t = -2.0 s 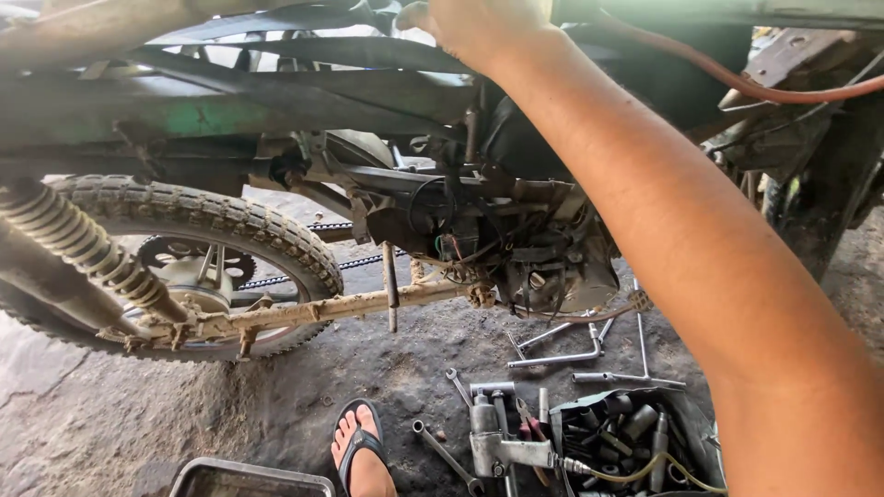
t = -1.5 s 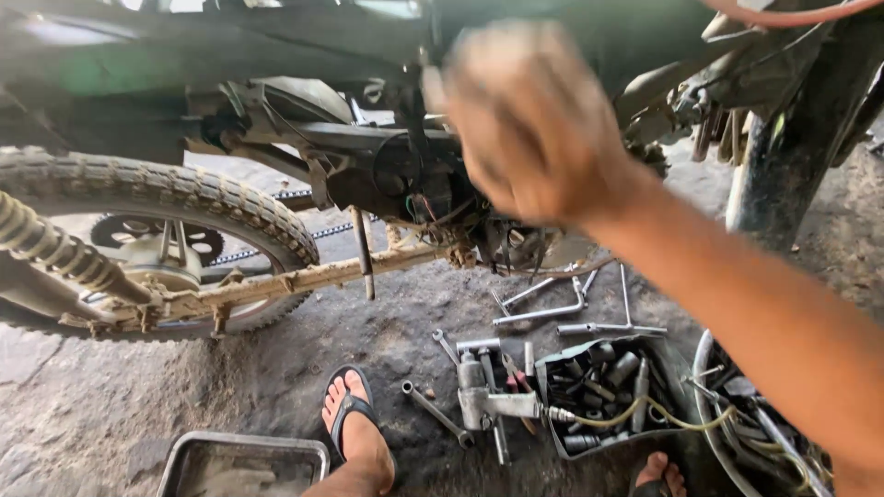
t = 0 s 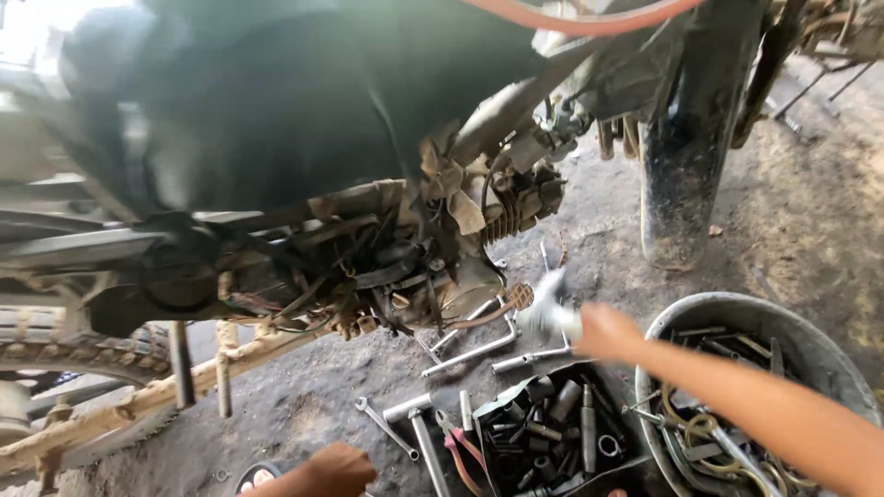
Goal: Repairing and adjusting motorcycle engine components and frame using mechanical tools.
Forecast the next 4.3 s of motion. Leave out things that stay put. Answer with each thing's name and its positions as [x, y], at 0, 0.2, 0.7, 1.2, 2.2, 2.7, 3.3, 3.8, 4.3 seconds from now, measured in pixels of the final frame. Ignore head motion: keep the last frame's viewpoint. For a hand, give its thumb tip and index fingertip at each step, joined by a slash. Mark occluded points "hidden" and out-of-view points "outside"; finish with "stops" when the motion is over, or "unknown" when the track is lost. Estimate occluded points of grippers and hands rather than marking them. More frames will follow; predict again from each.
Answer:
silver pneumatic impact wrench: [546, 306] [552, 243] stops
red-handled pliers: [463, 449] [463, 449] [463, 449] [463, 449] [469, 475] [454, 350] hidden hidden hidden
thick T-handle socket wrench: [423, 436] [423, 436] [423, 436] [423, 436] [423, 436] [423, 436] [427, 446] [443, 354] hidden
small combination wrench: [387, 428] [387, 428] [387, 428] [387, 428] [402, 457] [409, 472] [401, 473] hidden hidden
large combination wrench: outside outside outside outside outside [365, 493] [393, 491] [407, 385] hidden
left hand: [356, 473]/[356, 468] [360, 468]/[357, 465] [370, 458]/[368, 455] [365, 459]/[366, 454] [395, 455]/[390, 444] outside outside [383, 410]/[390, 399] [414, 440]/[414, 438]
right hand: [578, 346]/[588, 326] [568, 281]/[583, 263] [495, 333]/[492, 315] [477, 339]/[473, 333] [445, 442]/[441, 409] [466, 323]/[474, 315] [418, 452]/[431, 439] [459, 326]/[469, 322] [546, 376]/[542, 357]

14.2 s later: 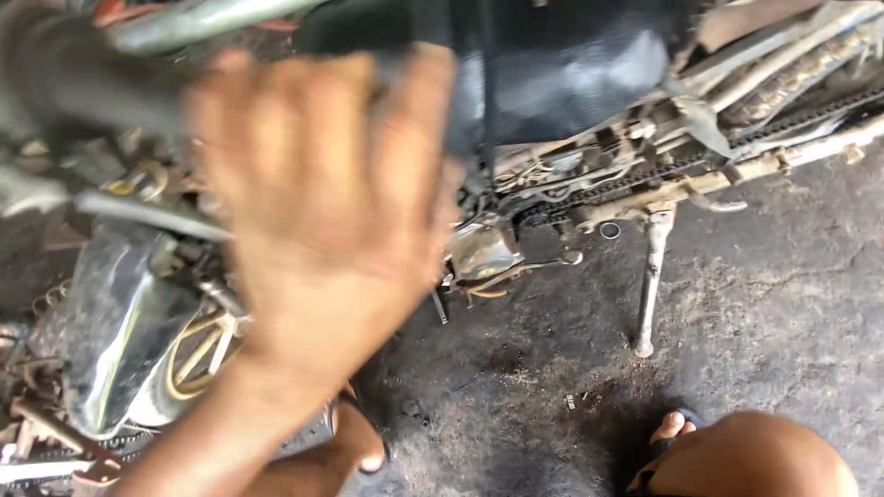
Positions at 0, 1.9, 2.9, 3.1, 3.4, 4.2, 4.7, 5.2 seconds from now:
left hand: [418, 149]/[399, 74] [445, 392]/[455, 376] [472, 328]/[463, 290] [477, 328]/[462, 290] [482, 335]/[467, 290] [478, 331]/[469, 287] stops

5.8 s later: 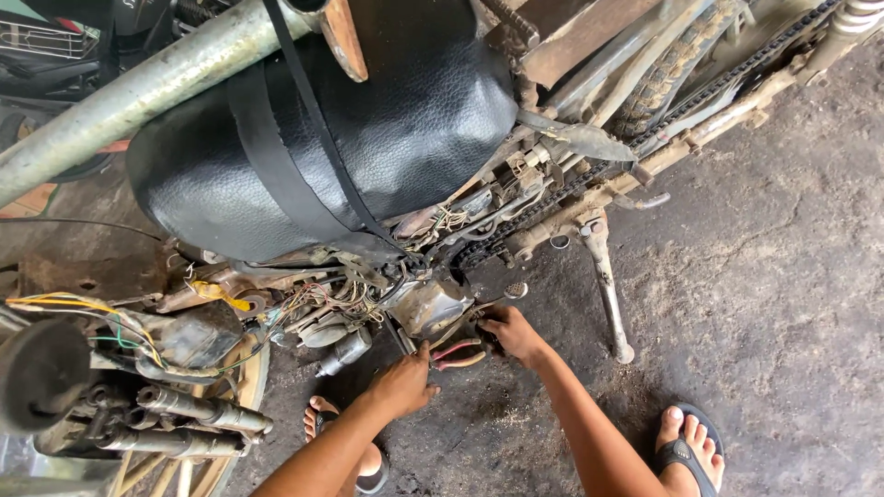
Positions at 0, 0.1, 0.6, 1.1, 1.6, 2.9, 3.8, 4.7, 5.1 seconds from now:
left hand: [436, 393]/[420, 340] [436, 391]/[420, 340] [439, 389]/[420, 339] [438, 390]/[421, 339] [439, 393]/[420, 340] [433, 376]/[422, 342] [436, 376]/[424, 345] [432, 378]/[422, 363] [433, 379]/[420, 362]
right hand: [481, 324]/[475, 322] [481, 322]/[475, 325] [483, 319]/[478, 315] [481, 322]/[477, 318] [480, 325]/[478, 313] [481, 323]/[474, 323] [483, 327]/[476, 322] [480, 312]/[481, 290] [480, 310]/[475, 308]

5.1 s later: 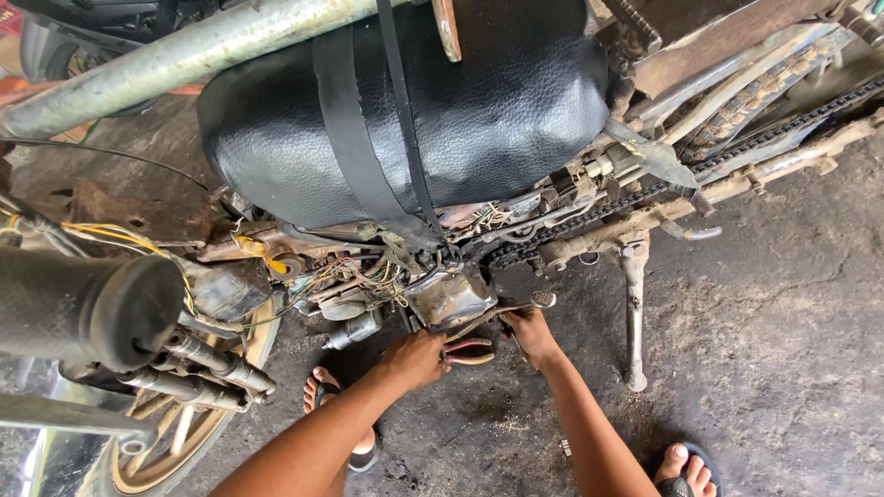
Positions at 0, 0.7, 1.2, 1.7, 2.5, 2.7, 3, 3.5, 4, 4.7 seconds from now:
left hand: [445, 369]/[434, 350] [445, 369]/[434, 351] [444, 368]/[434, 350] [444, 371]/[434, 355] [439, 369]/[431, 352] [438, 368]/[428, 357] [434, 357]/[443, 334] [462, 310]/[465, 305] [446, 340]/[456, 329] [447, 337]/[456, 326]
right hand: [502, 309]/[497, 307] [498, 317]/[489, 309] [501, 317]/[500, 308] [494, 323]/[496, 309] [503, 314]/[507, 289] [510, 316]/[507, 309] [501, 324]/[494, 323] [498, 333]/[495, 329] [486, 311]/[479, 295] [499, 324]/[493, 319]

